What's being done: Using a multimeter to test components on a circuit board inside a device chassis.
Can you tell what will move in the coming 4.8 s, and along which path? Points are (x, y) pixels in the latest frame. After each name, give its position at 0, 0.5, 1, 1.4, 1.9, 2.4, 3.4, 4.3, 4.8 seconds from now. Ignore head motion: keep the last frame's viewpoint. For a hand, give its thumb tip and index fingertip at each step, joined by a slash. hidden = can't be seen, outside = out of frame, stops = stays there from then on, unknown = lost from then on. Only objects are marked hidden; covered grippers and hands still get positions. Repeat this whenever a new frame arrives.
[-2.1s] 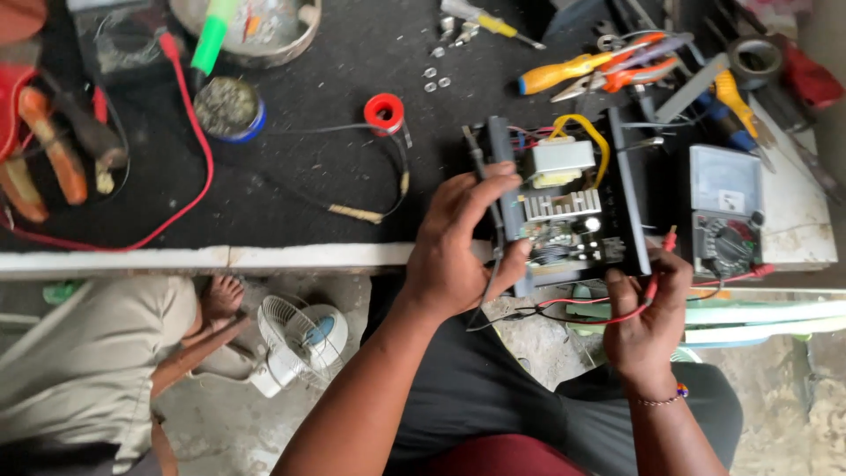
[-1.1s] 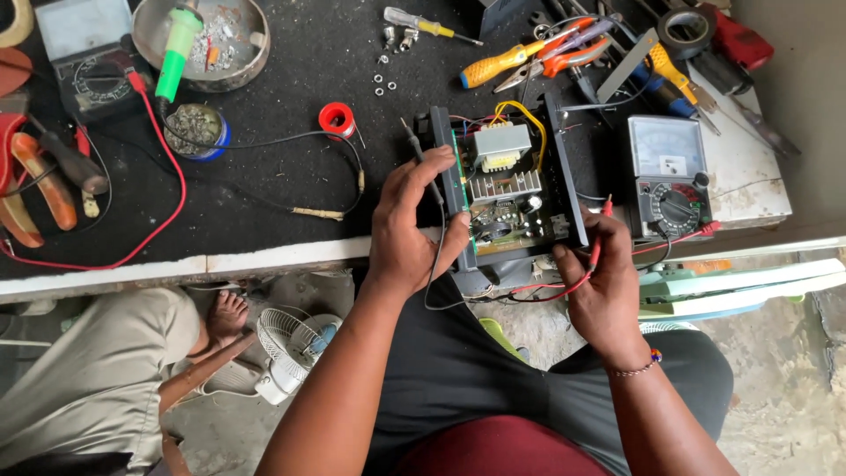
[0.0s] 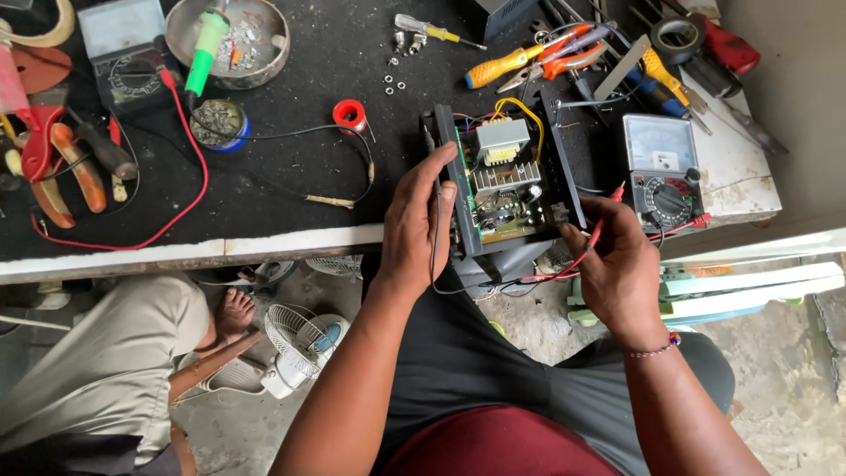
red multimeter probe: (605, 216) (648, 221) (620, 245) (603, 227) (591, 223) (567, 202) (556, 188) stops
black multimeter probe: (432, 153) (500, 139) (529, 120) (537, 132) stops
left hand: (449, 184)/(452, 143) (505, 145)/(520, 137) (543, 131)/(545, 132) (545, 140)/(536, 146) (536, 136)/(534, 144) (537, 149)/(534, 153) (537, 148)/(536, 154) (536, 143)/(540, 147) (540, 142)/(548, 142)
right hand: (564, 228)/(588, 201) (650, 235)/(640, 198) (610, 240)/(604, 212) (598, 230)/(602, 221) (590, 228)/(595, 217) (572, 217)/(562, 198) (558, 206)/(549, 202) stops

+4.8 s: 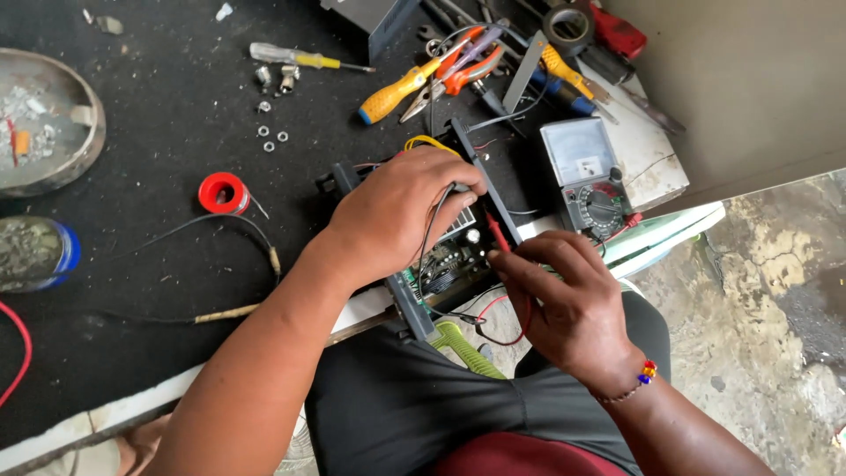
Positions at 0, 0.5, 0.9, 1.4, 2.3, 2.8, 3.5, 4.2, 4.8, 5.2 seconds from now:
red multimeter probe: (501, 239) (506, 248) (502, 251) (502, 249) (508, 260) (508, 258) (506, 254) (493, 240) stops
right hand: (503, 265)/(495, 259) (518, 276)/(499, 269) (512, 277)/(498, 272) (512, 269)/(495, 266) (516, 289)/(503, 279) (518, 289)/(503, 279) (518, 287)/(503, 276) (503, 262)/(487, 256) (504, 254)/(484, 250) (504, 255)/(484, 250)

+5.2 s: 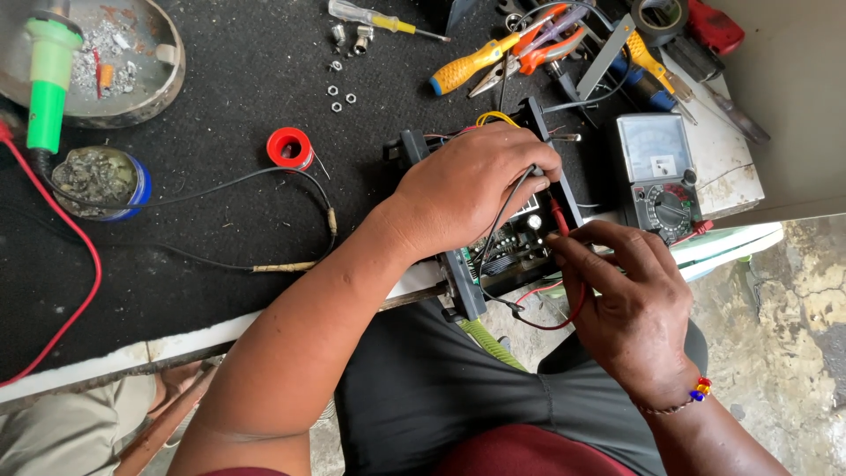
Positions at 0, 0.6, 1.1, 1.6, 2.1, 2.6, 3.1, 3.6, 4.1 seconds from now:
red multimeter probe: (560, 222) (566, 234) (566, 236) (567, 235) (566, 234) (569, 242) (588, 248) stops
right hand: (569, 244)/(550, 237) (577, 261)/(560, 253) (576, 262)/(558, 254) (576, 261)/(561, 256) (574, 262)/(559, 253) (581, 270)/(571, 252) (593, 266)/(589, 238) (588, 268)/(579, 244) (585, 270)/(577, 248)

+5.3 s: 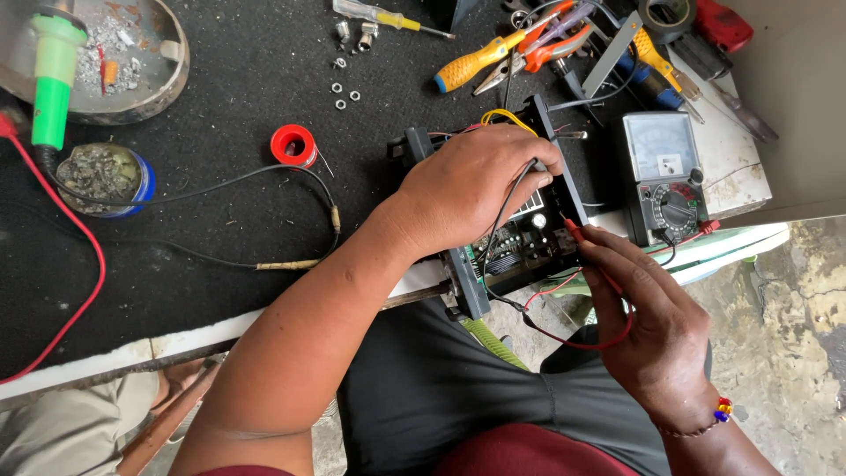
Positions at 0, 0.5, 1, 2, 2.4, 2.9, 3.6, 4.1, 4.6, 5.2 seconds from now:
red multimeter probe: (590, 250) (571, 229) (562, 217) (562, 215) (615, 273) (658, 238) (608, 227) (609, 225) (630, 223) (613, 363)
black multimeter probe: (538, 165) (539, 166) (540, 166) (540, 166) (539, 166) (519, 197) (423, 238) (424, 236) (417, 236) (598, 297)
left hand: (547, 179)/(555, 173) (547, 178)/(554, 173) (544, 179)/(553, 173) (541, 178)/(552, 174) (549, 179)/(552, 174) (542, 171)/(568, 150) (485, 273)/(435, 206) (478, 272)/(430, 206) (485, 275)/(431, 204) (618, 376)/(664, 308)
right hand: (590, 271)/(583, 247) (579, 259)/(560, 241) (567, 248)/(549, 233) (570, 243)/(550, 230) (615, 308)/(594, 292) (590, 287)/(629, 249) (566, 260)/(590, 226) (566, 261)/(588, 226) (580, 273)/(604, 225) (618, 415)/(592, 353)

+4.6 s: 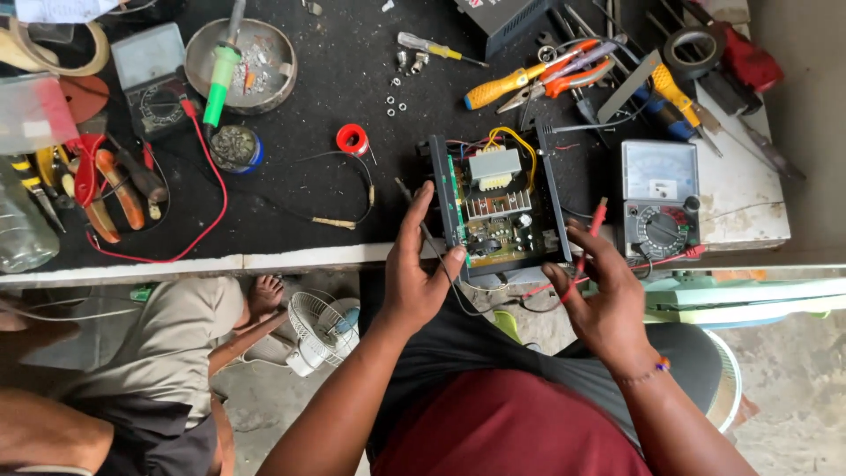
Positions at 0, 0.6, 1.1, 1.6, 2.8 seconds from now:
red multimeter probe: (594, 230) (549, 334) (708, 282) outside (692, 107)
black multimeter probe: (415, 212) (524, 270) (714, 313) (770, 44) hidden
left hand: (462, 249)/(429, 190) (534, 333)/(559, 280) (453, 265)/(410, 209) (428, 217)/(401, 169) (444, 208)/(429, 174)
right hand: (547, 265)/(572, 229) (542, 373)/(535, 324) (713, 325)/(697, 284) outside/(837, 26) (681, 119)/(693, 90)

